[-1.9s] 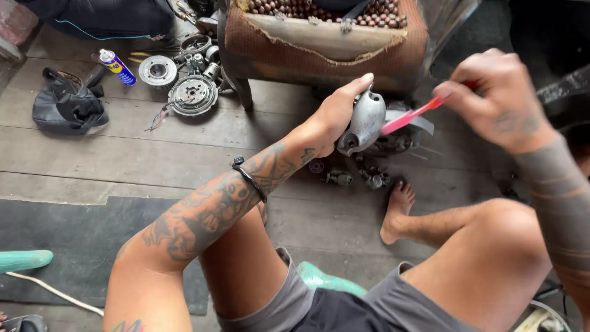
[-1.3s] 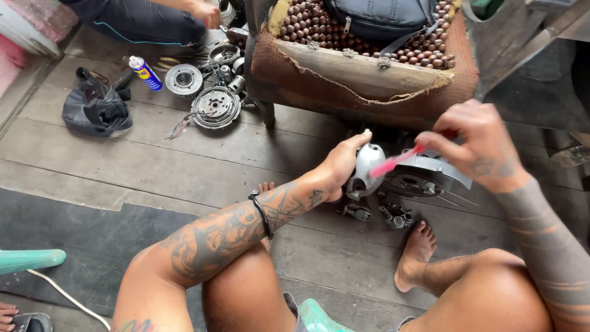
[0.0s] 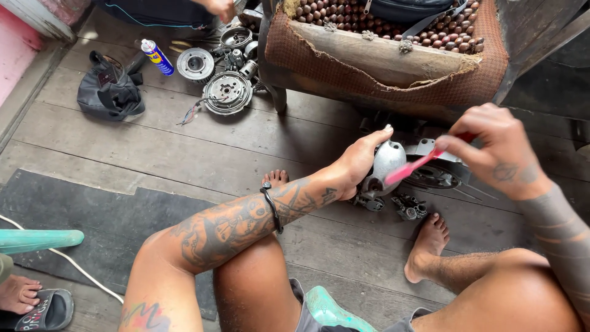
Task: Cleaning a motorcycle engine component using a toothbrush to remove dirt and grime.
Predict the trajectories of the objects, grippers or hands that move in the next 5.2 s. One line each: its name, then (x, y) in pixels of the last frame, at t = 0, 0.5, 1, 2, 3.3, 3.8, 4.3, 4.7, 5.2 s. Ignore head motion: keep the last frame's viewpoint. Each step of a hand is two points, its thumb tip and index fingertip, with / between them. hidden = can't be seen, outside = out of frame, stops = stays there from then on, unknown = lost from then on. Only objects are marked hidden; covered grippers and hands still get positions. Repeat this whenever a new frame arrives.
pink and red toothbrush: (428, 159) (433, 145) (428, 148) (420, 171) (436, 147) (420, 163) (421, 169) (434, 151) (429, 161)
silver domed engine cylinder head: (384, 169) (383, 171) (382, 172) (383, 174) (377, 177) stops
left hand: (384, 128)/(397, 153) (384, 129)/(389, 158) (383, 131)/(395, 156) (384, 136)/(397, 157) (377, 136)/(392, 158) (378, 135)/(386, 163) stops
right hand: (438, 144)/(454, 144) (445, 131)/(462, 136) (439, 135)/(457, 138) (430, 157)/(448, 153) (449, 135)/(465, 136) (434, 148)/(457, 148) (428, 158)/(454, 155) (446, 140)/(470, 141) (441, 148)/(464, 145)

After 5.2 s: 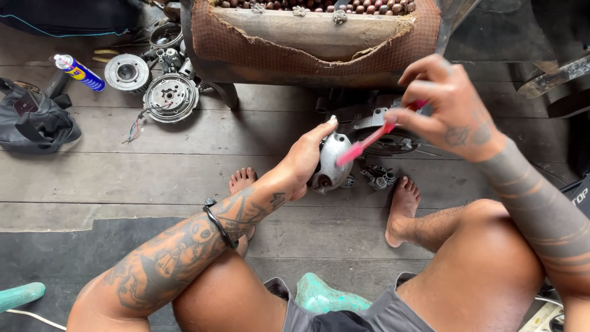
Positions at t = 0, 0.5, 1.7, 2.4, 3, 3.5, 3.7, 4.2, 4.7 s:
pink and red toothbrush: (379, 134) (377, 136) (390, 118) (385, 131) (393, 114) (396, 105) (396, 106) (398, 102) (402, 102)
left hand: (328, 121)/(343, 144) (328, 120)/(347, 146) (329, 122)/(347, 146) (324, 118)/(347, 138) (329, 120)/(344, 135) (328, 117)/(350, 139) (329, 117)/(354, 139) (330, 117)/(353, 140) (348, 134)/(357, 140)
right hand: (387, 118)/(408, 111) (384, 125)/(409, 116) (398, 106)/(423, 102) (394, 117)/(416, 112) (401, 101)/(425, 103) (406, 90)/(430, 92) (405, 93)/(429, 95) (407, 90)/(433, 93) (413, 89)/(428, 92)

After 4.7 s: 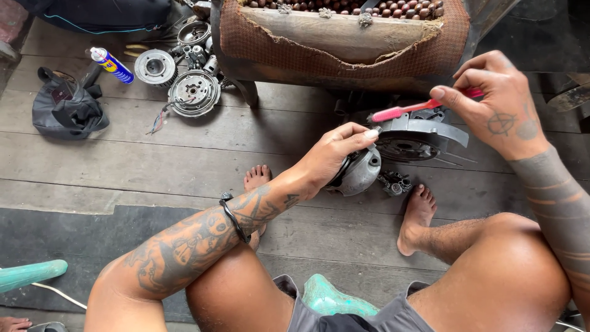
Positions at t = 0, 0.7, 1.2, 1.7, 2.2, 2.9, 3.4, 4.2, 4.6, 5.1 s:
left hand: (369, 135)/(377, 141) (372, 142)/(374, 145) (372, 145)/(373, 147) (371, 146)/(372, 147) (372, 147)/(370, 148) (373, 151)/(371, 145) (373, 146)/(370, 145) (363, 134)/(369, 144) stops
right hand: (438, 93)/(453, 97) (434, 97)/(456, 96) (433, 96)/(457, 92) (434, 95)/(461, 95) (435, 95)/(463, 95) (432, 100)/(457, 98) (436, 96)/(459, 93) (444, 89)/(467, 90) (442, 96)/(457, 99) (443, 95)/(457, 102)

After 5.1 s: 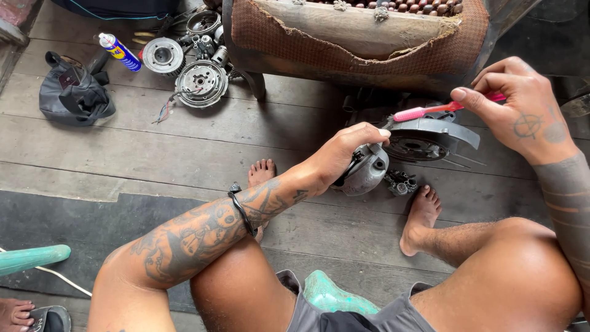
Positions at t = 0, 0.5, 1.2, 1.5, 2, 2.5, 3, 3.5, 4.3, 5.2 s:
pink and red toothbrush: (446, 107) (444, 110) (437, 111) (439, 108) (438, 110) (442, 102) (436, 113) (436, 114) (434, 116) (439, 109)
right hand: (459, 94)/(473, 102) (457, 95)/(464, 100) (450, 98)/(458, 104) (450, 96)/(459, 105) (451, 97)/(461, 103) (455, 89)/(467, 98) (450, 98)/(459, 101) (450, 99)/(457, 104) (443, 103)/(449, 109) (452, 97)/(455, 101)

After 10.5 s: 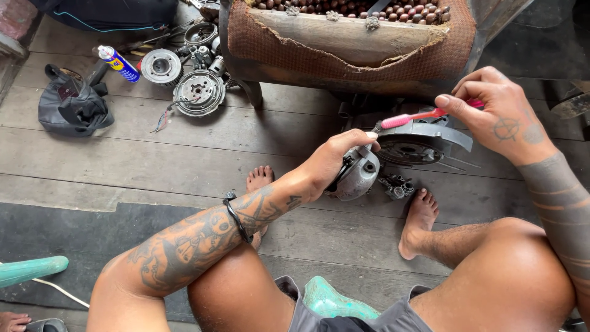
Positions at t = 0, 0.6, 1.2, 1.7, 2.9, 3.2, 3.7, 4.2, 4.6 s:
right hand: (443, 101)/(451, 106) (444, 102)/(451, 105) (437, 111)/(443, 118) (443, 102)/(449, 106) (441, 103)/(449, 110) (439, 103)/(448, 109) (440, 103)/(447, 109) (441, 102)/(448, 104) (442, 99)/(452, 103)

